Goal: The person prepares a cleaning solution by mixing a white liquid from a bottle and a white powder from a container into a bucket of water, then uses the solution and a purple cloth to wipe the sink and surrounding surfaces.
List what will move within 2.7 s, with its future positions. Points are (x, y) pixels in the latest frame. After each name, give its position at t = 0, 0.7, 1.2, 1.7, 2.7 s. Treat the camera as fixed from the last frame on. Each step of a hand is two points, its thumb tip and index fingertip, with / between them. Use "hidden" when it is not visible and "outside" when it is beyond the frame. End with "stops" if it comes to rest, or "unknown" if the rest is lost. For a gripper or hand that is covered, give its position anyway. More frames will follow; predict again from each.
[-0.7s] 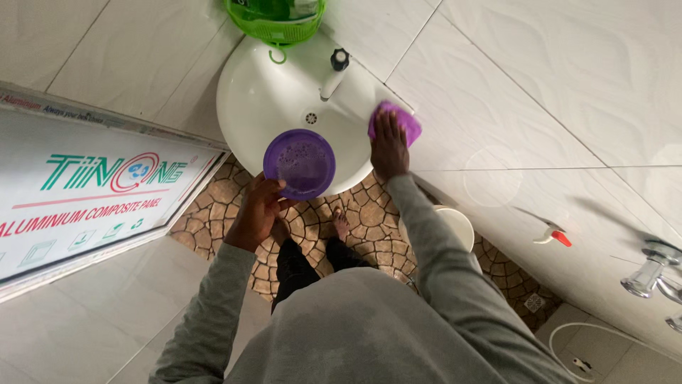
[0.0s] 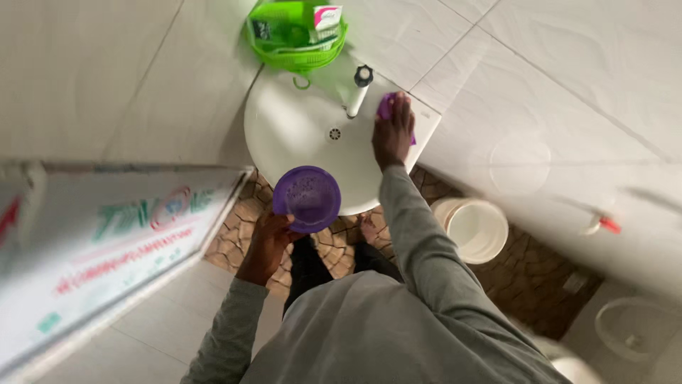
purple plastic bowl: (307, 198) (305, 123) (306, 138) (317, 132) (317, 132)
purple cloth: (396, 115) (411, 115) (377, 89) (390, 108) (419, 134)
left hand: (286, 215)/(296, 205) (281, 129)/(292, 129) (295, 149)/(291, 145) (302, 134)/(294, 141) (336, 209)/(342, 202)
right hand: (377, 120)/(382, 101) (404, 107)/(410, 92) (362, 82)/(364, 65) (376, 107)/(389, 93) (412, 149)/(416, 127)

